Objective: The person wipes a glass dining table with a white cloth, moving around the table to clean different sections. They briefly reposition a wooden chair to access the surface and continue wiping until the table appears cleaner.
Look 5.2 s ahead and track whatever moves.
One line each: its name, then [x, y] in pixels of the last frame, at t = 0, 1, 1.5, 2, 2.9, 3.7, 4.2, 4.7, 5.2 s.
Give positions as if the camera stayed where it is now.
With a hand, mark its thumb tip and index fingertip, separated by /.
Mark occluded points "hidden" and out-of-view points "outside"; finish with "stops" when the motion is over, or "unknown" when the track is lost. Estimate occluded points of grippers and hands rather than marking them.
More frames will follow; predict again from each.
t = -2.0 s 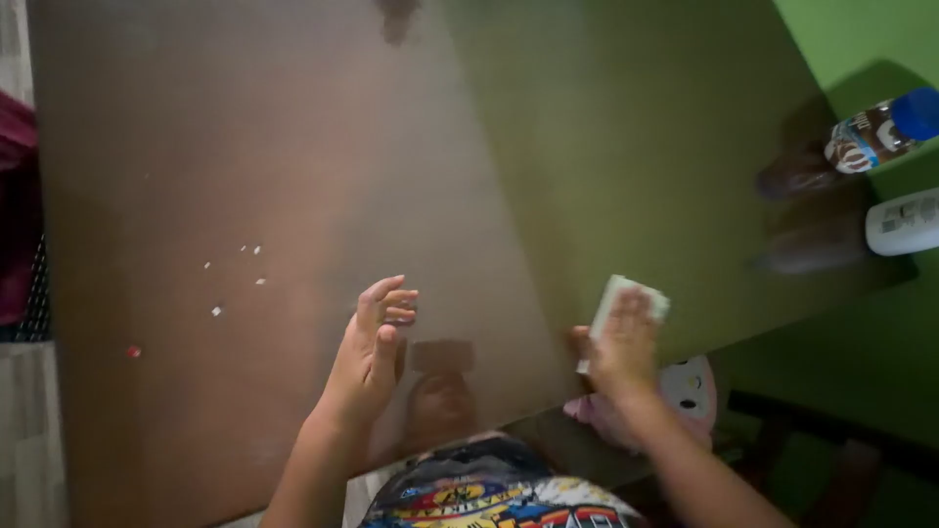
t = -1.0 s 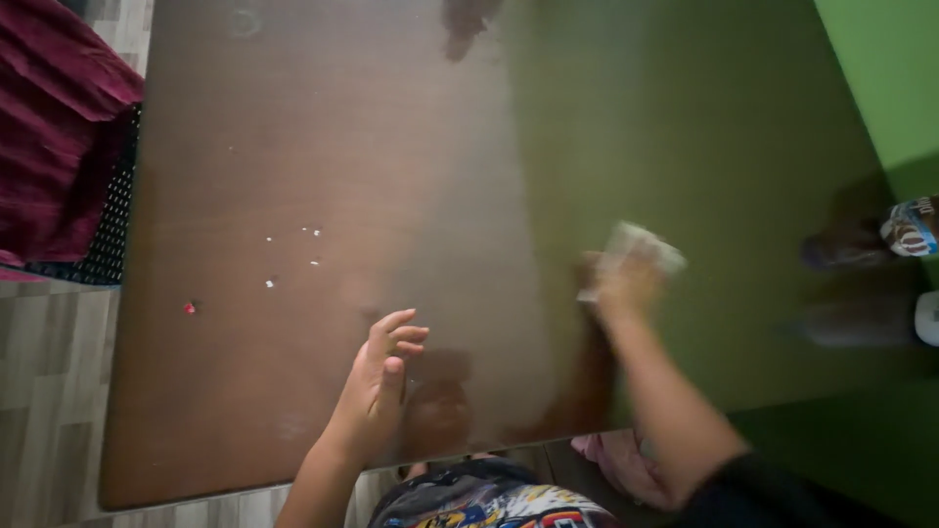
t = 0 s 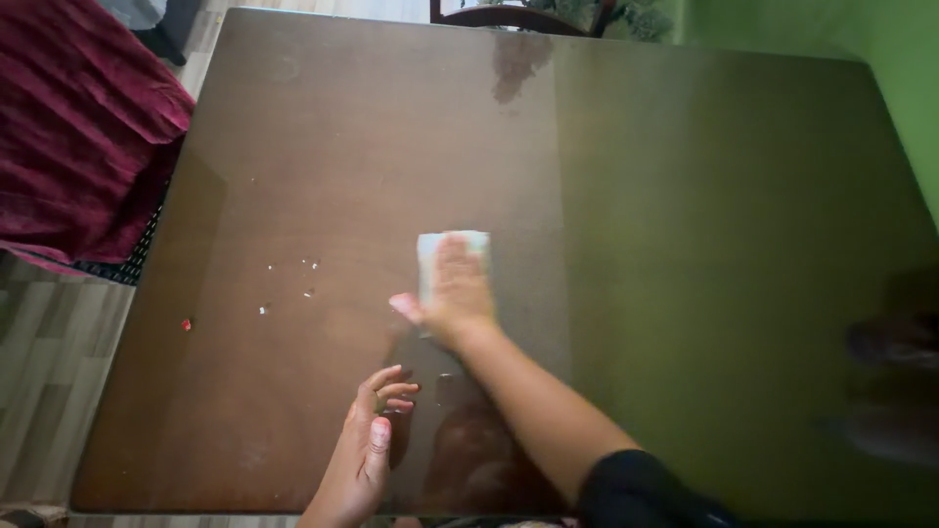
white folded cloth: [453, 276] [385, 229] [445, 257] [383, 452] [197, 491] [102, 472] [234, 446] [291, 454] [334, 444]
left hand: [385, 412]/[396, 369] [223, 389]/[238, 344] [197, 386]/[221, 339] outside/[1, 447] outside outside outside outside/[37, 458] [87, 465]/[145, 397]
right hand: [413, 296]/[461, 239] [347, 255]/[370, 196] [413, 260]/[423, 223] [393, 520]/[333, 503] outside outside/[41, 485] outside/[185, 461] outside/[237, 459] [310, 513]/[283, 438]

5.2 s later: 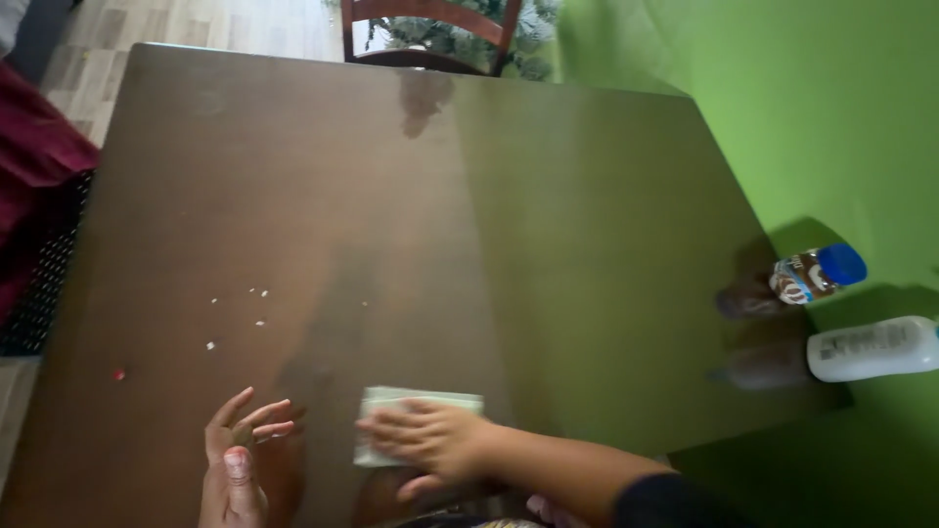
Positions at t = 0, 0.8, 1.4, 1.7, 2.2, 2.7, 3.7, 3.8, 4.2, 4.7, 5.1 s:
white folded cloth: [418, 425] [564, 287] [442, 258] [467, 283] [269, 454] [164, 385] outside outside outside outside outside
left hand: [231, 453]/[243, 399] [343, 356]/[351, 320] [311, 385]/[325, 347] [192, 417]/[215, 368] outside/[41, 478] outside outside outside outside outside outside
right hand: [407, 492]/[370, 426] [518, 287]/[552, 251] [396, 266]/[429, 219] [422, 292]/[447, 246] outside/[216, 465] [136, 426]/[106, 387] outside outside outside outside outside

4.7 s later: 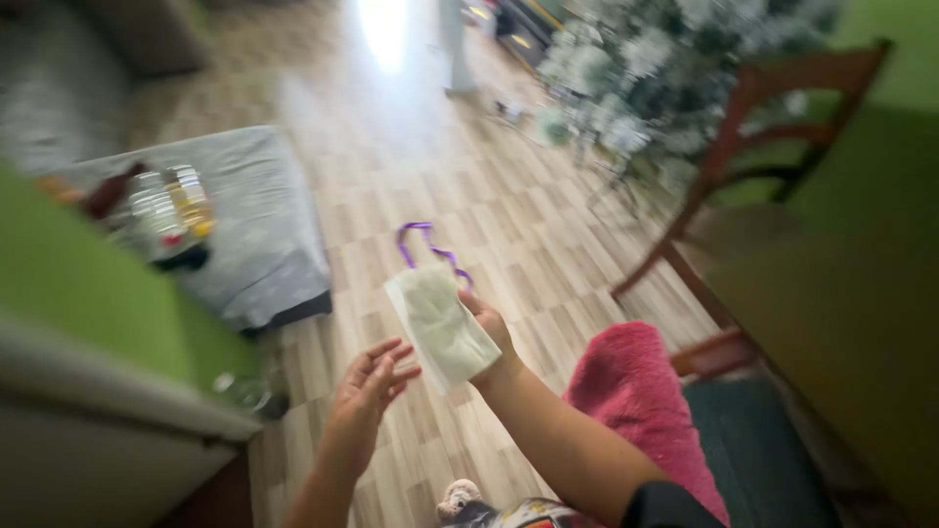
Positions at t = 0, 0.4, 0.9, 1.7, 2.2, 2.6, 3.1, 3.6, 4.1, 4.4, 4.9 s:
white folded cloth: [442, 326] [514, 220] [698, 252] [772, 363] [705, 299] [806, 420] [752, 287] [823, 381] [786, 264] [856, 370] [834, 234]
left hand: [389, 367]/[401, 346] [472, 199]/[484, 194] [617, 168]/[628, 177] [739, 182]/[734, 220] [755, 182]/[748, 224] [762, 178]/[751, 217] [773, 198]/[768, 238] [794, 186]/[797, 217] [842, 175]/[851, 205] [855, 174]/[864, 204] [867, 147]/[875, 175]
right hand: [459, 291]/[423, 285] [541, 195]/[514, 181] [729, 251]/[717, 247] [740, 329]/[788, 341] [659, 267]/[704, 274] [790, 383]/[846, 409] [710, 250]/[762, 259] [808, 343]/[861, 374] [749, 222]/[798, 241] [849, 332]/[904, 368] [791, 198]/[836, 209]

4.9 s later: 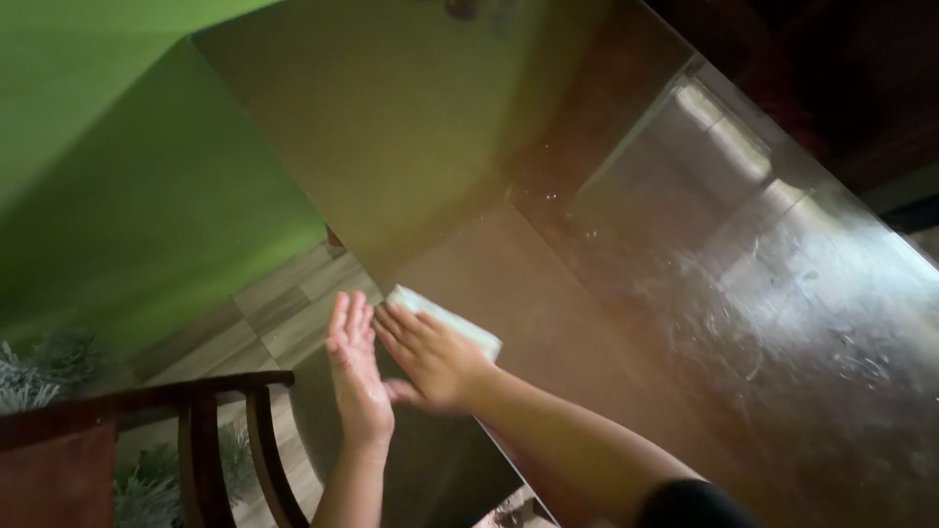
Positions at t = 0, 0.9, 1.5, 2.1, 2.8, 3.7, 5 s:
white folded cloth: [437, 333] [515, 266] [603, 309] [662, 354] [702, 453] outside [694, 376]
left hand: [326, 344]/[339, 294] [325, 317]/[340, 274] [355, 310]/[366, 265] [407, 297]/[412, 251] [548, 313]/[545, 265] [674, 391]/[660, 339] [512, 399]/[505, 343]
right hand: [388, 395]/[387, 325] [469, 267]/[482, 234] [540, 305]/[573, 269] [595, 370]/[622, 320] [629, 470]/[639, 409] outside/[673, 523] [626, 378]/[638, 329]

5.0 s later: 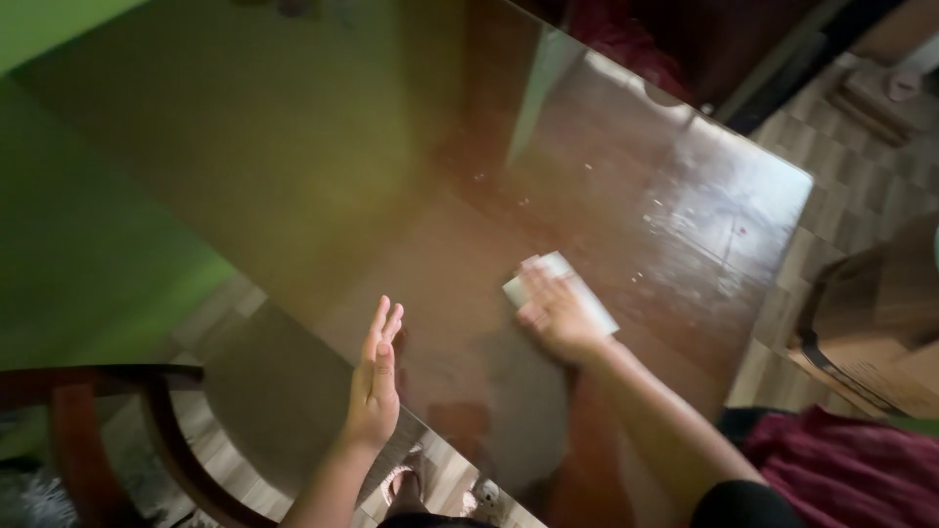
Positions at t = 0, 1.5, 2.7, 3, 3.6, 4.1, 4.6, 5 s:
white folded cloth: [560, 299] [465, 212] [449, 287] stops
wooden chair with beige seat: [205, 418] [205, 418] [205, 418] [213, 464] [243, 431] [314, 519] outside outside
left hand: [380, 345]/[381, 304] [224, 300]/[225, 272] [216, 523]/[174, 496] outside outside outside outside outside
right hand: [518, 321]/[521, 275] [432, 203]/[445, 173] [307, 452]/[303, 444] outside [306, 514]/[309, 524] outside outside outside

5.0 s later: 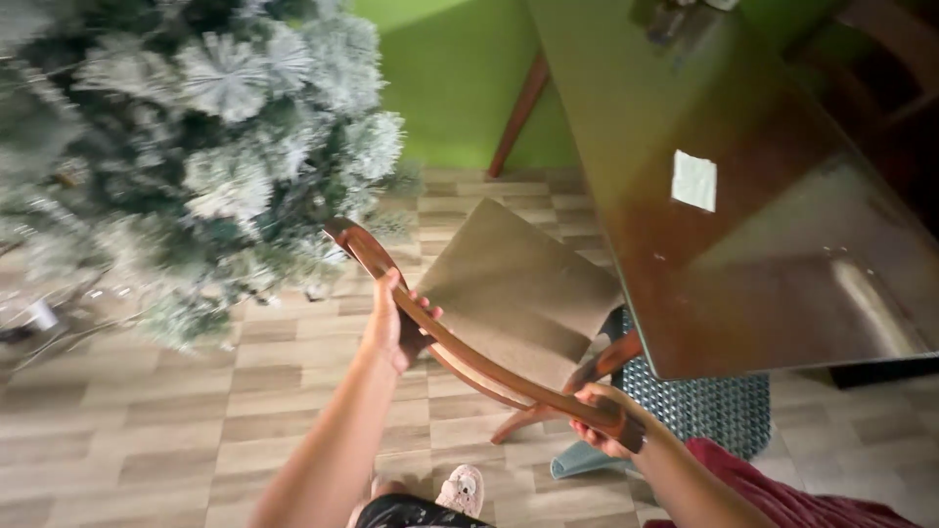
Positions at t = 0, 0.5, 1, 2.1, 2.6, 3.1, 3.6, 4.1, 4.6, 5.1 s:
white folded cloth: [694, 180] [694, 180] [694, 180] [694, 180] [694, 180] [694, 180] [694, 180] [694, 180] [694, 180] [678, 194]
wooden chair with beige seat: [491, 323] [451, 431] outside outside outside outside outside outside hidden hidden
left hand: [394, 274]/[411, 299] [328, 421]/[358, 428] outside outside outside outside outside [489, 404]/[477, 373] [497, 272]/[491, 259] [529, 168]/[530, 161]
right hand: [577, 394]/[568, 405] [578, 469]/[572, 489] outside [329, 525]/outside [269, 452]/[263, 458] [249, 459]/[240, 461] [293, 494]/[294, 487] [547, 401]/[537, 391] [614, 264]/[611, 249] [660, 199]/[666, 188]

